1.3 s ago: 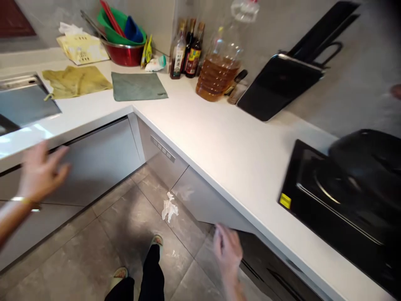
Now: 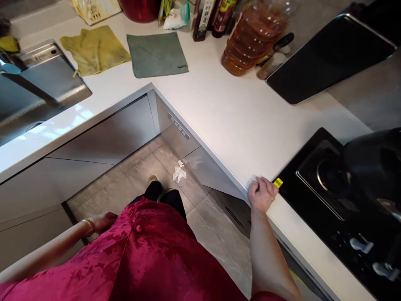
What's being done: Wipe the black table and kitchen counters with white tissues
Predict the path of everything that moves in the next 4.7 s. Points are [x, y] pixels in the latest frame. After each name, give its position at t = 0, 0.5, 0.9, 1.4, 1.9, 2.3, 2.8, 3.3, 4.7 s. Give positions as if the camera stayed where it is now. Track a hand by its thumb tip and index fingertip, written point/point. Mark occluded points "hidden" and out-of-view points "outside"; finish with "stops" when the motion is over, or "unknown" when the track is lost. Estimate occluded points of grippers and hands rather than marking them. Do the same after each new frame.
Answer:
right hand: [255, 182]/[254, 177] [259, 183]/[257, 177] [261, 183]/[259, 176] [259, 184]/[259, 176] [260, 184]/[260, 176] [257, 178]/[258, 170] [222, 140]/[220, 136] [222, 136]/[220, 133] [220, 135]/[219, 131]

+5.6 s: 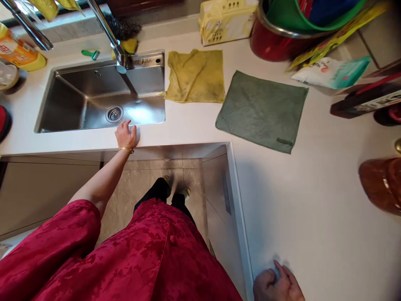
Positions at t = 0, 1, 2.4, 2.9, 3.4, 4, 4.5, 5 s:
left hand: [133, 127]/[131, 121] [135, 126]/[132, 120] [137, 125]/[133, 119] [136, 125]/[132, 119] [138, 124]/[132, 118] [75, 212]/[76, 207] [53, 231]/[52, 226] [79, 231]/[77, 232]
right hand: [274, 272]/[273, 262] [217, 183]/[213, 174] [188, 132]/[185, 129] [187, 131]/[185, 129] [189, 131]/[187, 128] [194, 128]/[194, 119] [96, 137]/[100, 134] [95, 140]/[95, 135]

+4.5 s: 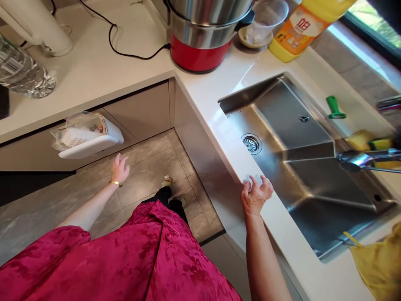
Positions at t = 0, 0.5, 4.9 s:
small white tissue wad: [252, 181] [249, 179] [216, 116]
left hand: [127, 165]/[128, 158] [133, 185]/[130, 180] [125, 153]/[128, 156]
right hand: [246, 181]/[248, 177] [242, 179]/[244, 173] [204, 115]/[201, 106]

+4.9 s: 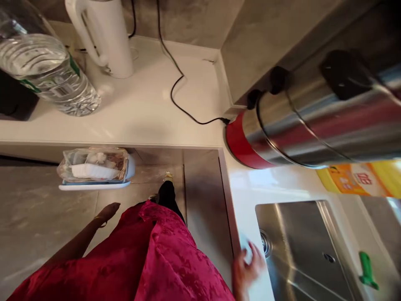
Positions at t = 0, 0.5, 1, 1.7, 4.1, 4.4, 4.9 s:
small white tissue wad: [248, 253] hidden hidden [177, 129] [118, 116] [118, 119] [117, 121]
left hand: [124, 202]/[125, 204] [123, 214]/[127, 212] [100, 230]/[103, 227] unknown
right hand: [231, 232]/[232, 218] [168, 134]/[167, 132] [174, 131]/[172, 127] [175, 131]/[173, 126] [119, 120]/[117, 113] [116, 122]/[117, 115] [116, 123]/[116, 117]

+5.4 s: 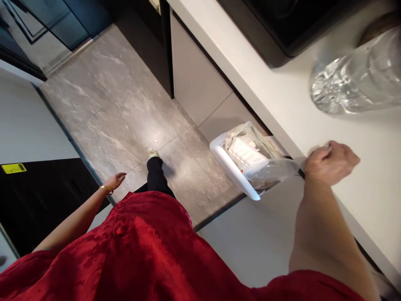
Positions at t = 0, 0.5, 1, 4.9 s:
small white tissue wad: [325, 148] [322, 150] [324, 147] [134, 132]
left hand: [124, 177]/[126, 175] [131, 186]/[133, 186] [123, 182]/[125, 181] outside
right hand: [319, 151]/[326, 141] [322, 153]/[326, 143] [321, 151]/[325, 141] [128, 135]/[138, 133]

